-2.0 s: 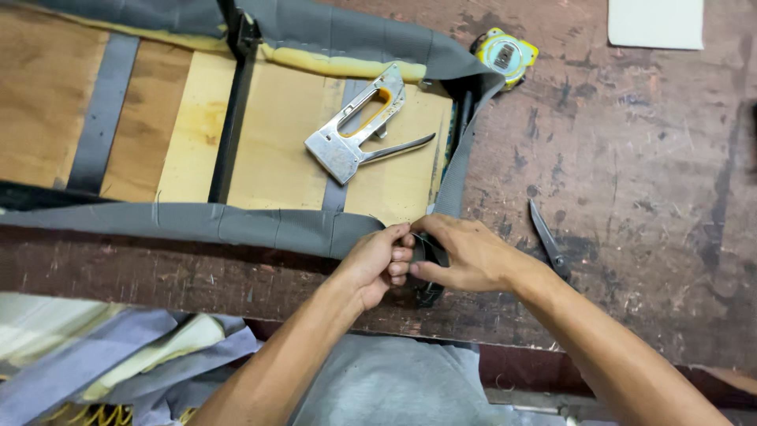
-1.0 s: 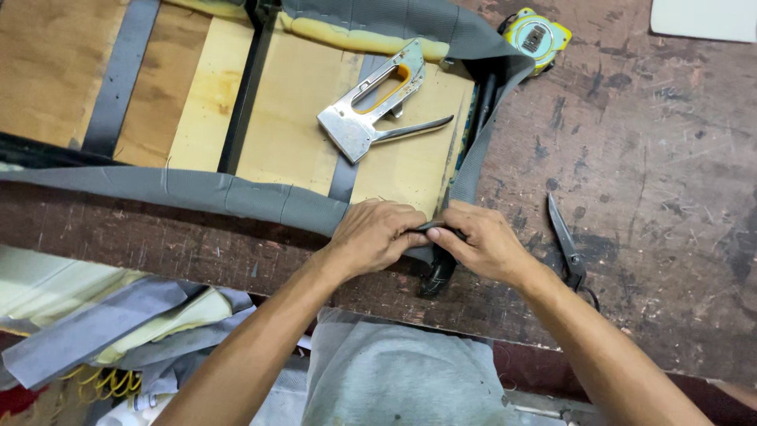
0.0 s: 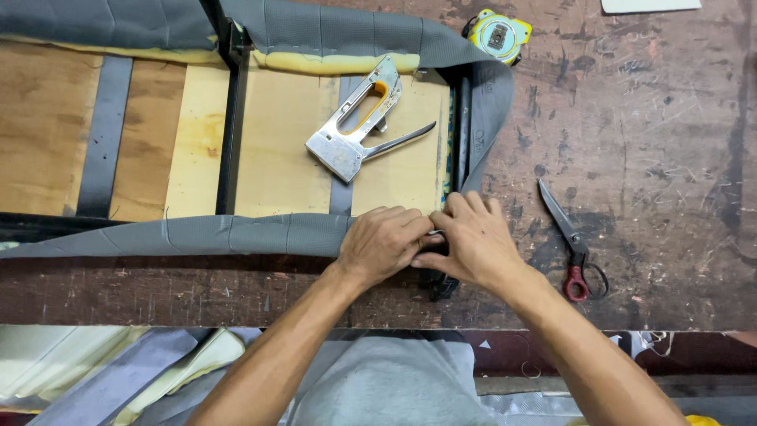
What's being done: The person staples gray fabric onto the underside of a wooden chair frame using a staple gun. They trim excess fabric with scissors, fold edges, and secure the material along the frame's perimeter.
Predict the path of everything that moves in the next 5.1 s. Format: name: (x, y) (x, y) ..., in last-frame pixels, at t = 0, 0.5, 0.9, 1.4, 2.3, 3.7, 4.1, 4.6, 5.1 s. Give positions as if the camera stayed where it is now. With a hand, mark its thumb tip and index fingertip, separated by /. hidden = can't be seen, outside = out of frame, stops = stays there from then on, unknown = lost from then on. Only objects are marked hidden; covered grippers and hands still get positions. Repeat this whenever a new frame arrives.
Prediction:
silver staple gun: (357, 122) (357, 122) (357, 122) (357, 122) (416, 139) (539, 163) stops
gray upholstery fabric: (313, 234) (293, 239) (295, 245) (301, 247) (305, 249) (308, 229) (307, 231) (309, 235) (317, 242)
left hand: (436, 238)/(420, 232) (395, 254)/(397, 248) (405, 237)/(398, 231) (409, 228)/(397, 224) (406, 228)/(395, 229) (414, 213)/(402, 214) (416, 216)/(402, 215) (421, 228)/(419, 223) (428, 223)/(421, 224)
right hand: (421, 264)/(432, 221) (430, 248)/(433, 247) (435, 244)/(435, 239) (419, 168)/(412, 142) (463, 132)/(453, 109) (446, 239)/(452, 230) (427, 236)/(431, 235) (432, 238)/(431, 237) (473, 237)/(483, 216)

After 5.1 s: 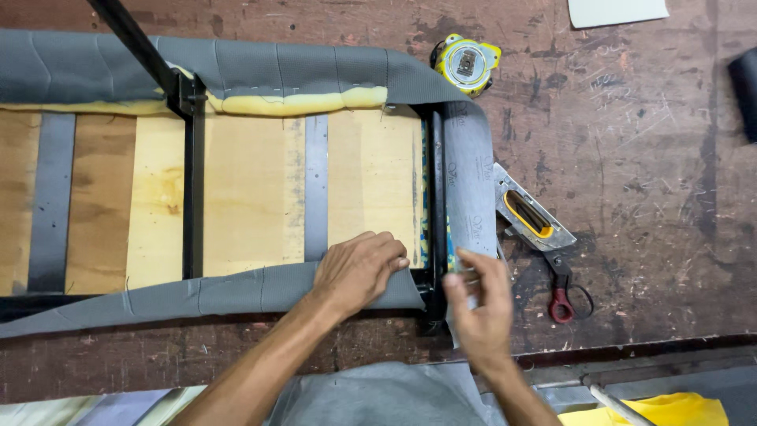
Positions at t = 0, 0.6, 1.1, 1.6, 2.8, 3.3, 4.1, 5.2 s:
silver staple gun: (529, 214) (507, 196) (470, 239) (423, 236) (406, 239) (385, 241) (367, 249) (430, 238)
gray upholstery fabric: (287, 288) (289, 278) (291, 276) (293, 283) (252, 291) (304, 285) (311, 290) (344, 287)
left hand: (404, 262)/(397, 262) (403, 250)/(392, 253) (402, 252)/(393, 247) (403, 255)/(394, 238) (324, 231)/(313, 229) (362, 281)/(312, 286) (369, 282)/(322, 288) (326, 277)/(310, 274)
right hand: (451, 277)/(460, 253) (498, 242)/(518, 204) (519, 242)/(504, 213) (458, 233)/(434, 220) (427, 216)/(427, 207) (425, 204)/(403, 209) (390, 224)/(392, 216) (478, 230)/(452, 197)

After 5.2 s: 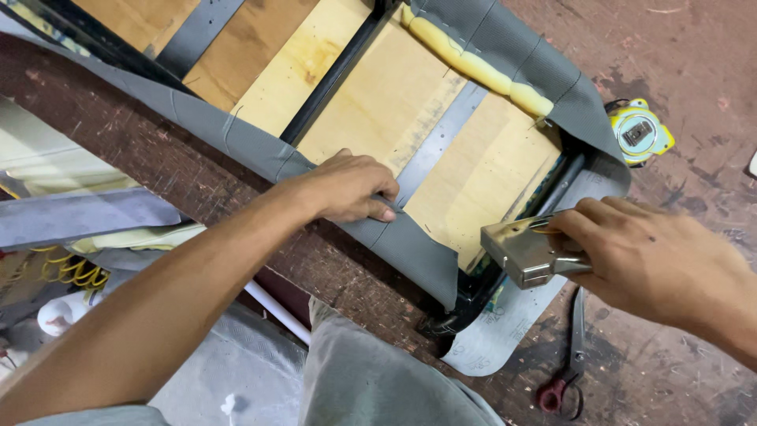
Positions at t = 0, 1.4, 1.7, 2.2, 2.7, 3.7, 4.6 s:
silver staple gun: (532, 248) (416, 198) (450, 203) (380, 172) (377, 164) (362, 173) (573, 222)
gray upholstery fabric: (396, 240) (314, 180) (385, 221) (380, 226) (392, 230) (384, 207) (384, 207)
left hand: (390, 221)/(376, 209) (392, 201)/(387, 194) (367, 197)/(364, 189) (375, 185)/(369, 186) (373, 185)/(369, 181) (319, 209)/(305, 200) (338, 387)/(362, 355)
right hand: (566, 271)/(559, 226) (455, 207)/(451, 186) (500, 231)/(488, 201) (429, 199)/(429, 174) (424, 181)/(436, 162) (407, 203)/(418, 181) (560, 272)/(589, 239)

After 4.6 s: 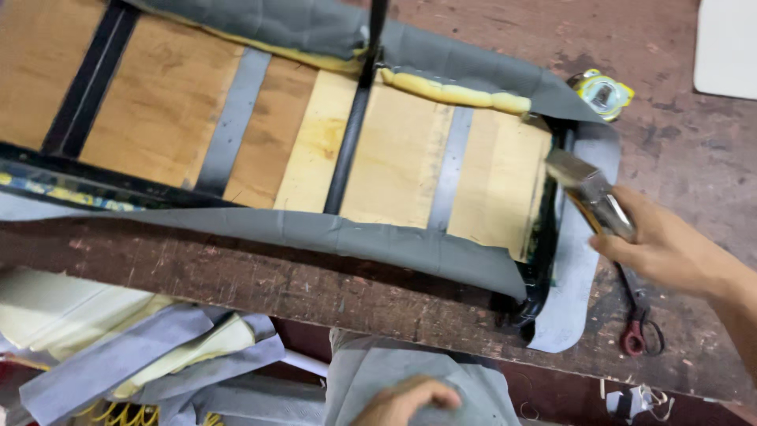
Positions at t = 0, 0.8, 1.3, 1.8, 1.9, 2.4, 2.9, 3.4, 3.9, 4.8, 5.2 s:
silver staple gun: (591, 196) (722, 262) stops
gray upholstery fabric: (408, 247) (408, 247) (505, 332) (505, 336) (509, 297) (510, 294) (523, 308) (523, 306) (523, 279) (459, 283) (524, 280)
left hand: (448, 421)/(452, 384) outside/(562, 404) (539, 375)/(499, 353) (536, 384)/(522, 389) (537, 385)/(523, 384) (538, 387)/(523, 385) (539, 323)/(549, 337) (554, 367)/(541, 353) (541, 323)/(546, 310) (553, 330)/(536, 307) (578, 326)/(560, 310)
right hand: (590, 243)/(598, 208) (619, 261)/(635, 233) (554, 340)/(537, 324) (582, 332)/(575, 317) (546, 345)/(526, 326) (526, 349)/(509, 317) (624, 374)/(602, 325) (583, 340)/(573, 349) (580, 316)/(575, 325) (538, 311)/(533, 295) (571, 332)/(577, 275)

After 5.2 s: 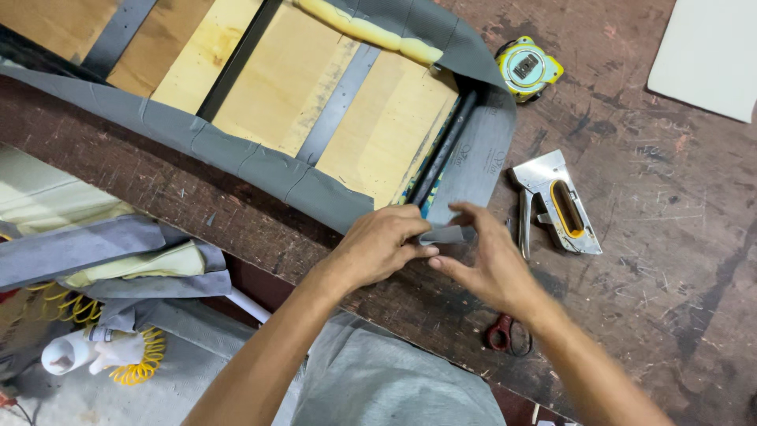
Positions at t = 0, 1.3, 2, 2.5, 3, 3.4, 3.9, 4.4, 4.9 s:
gray upholstery fabric: (445, 232) (465, 245) (470, 220) (443, 212) (423, 205) (414, 203) (399, 204) (402, 211) (404, 192)
left hand: (434, 254)/(427, 241) (448, 227)/(462, 222) (459, 212)/(475, 181) (414, 242)/(412, 231) (418, 232)/(411, 231) (413, 230)/(407, 229) (422, 243)/(409, 222) (404, 228)/(374, 233) (406, 200)/(379, 212)
right hand: (434, 263)/(451, 209) (450, 273)/(452, 279) (442, 234)/(435, 244) (419, 234)/(426, 237) (491, 206)/(477, 165) (443, 213)/(426, 173) (412, 214)/(410, 205) (411, 211)/(411, 199) (420, 216)/(416, 192)

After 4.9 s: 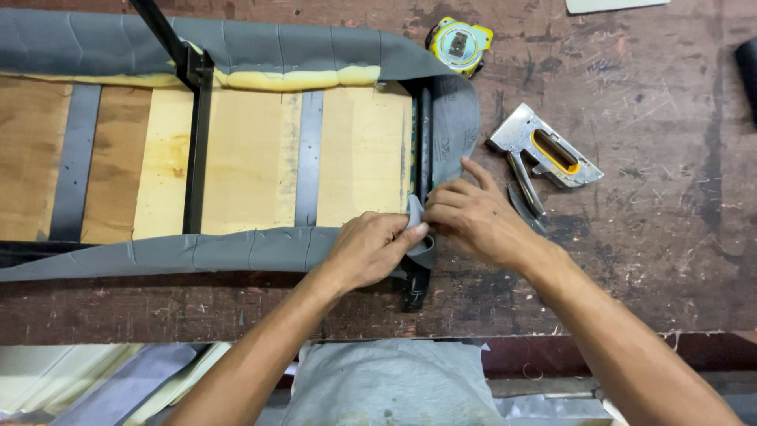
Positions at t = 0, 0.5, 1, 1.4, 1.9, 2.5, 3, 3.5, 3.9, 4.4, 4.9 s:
gray upholstery fabric: (418, 222) (428, 214) (421, 230) (457, 239) (481, 227) (480, 248) (477, 229) (465, 220) (446, 201) (425, 188) (421, 222)
left hand: (424, 230)/(402, 250) (428, 201)/(424, 204) (450, 255)/(413, 193) (454, 273)/(470, 217) (486, 257)/(494, 207) (502, 229)/(499, 223) (476, 195)/(484, 193) (450, 176)/(463, 177) (445, 176)/(449, 169) (441, 214)/(398, 218) (431, 208)/(405, 230)
right hand: (441, 238)/(429, 218) (447, 237)/(435, 221) (435, 233)/(430, 225) (488, 254)/(485, 242) (484, 259)/(494, 250) (464, 274)/(464, 257) (458, 237)/(464, 239) (470, 241)/(496, 214) (427, 237)/(426, 228) (395, 257)/(388, 249) (461, 247)/(468, 231)

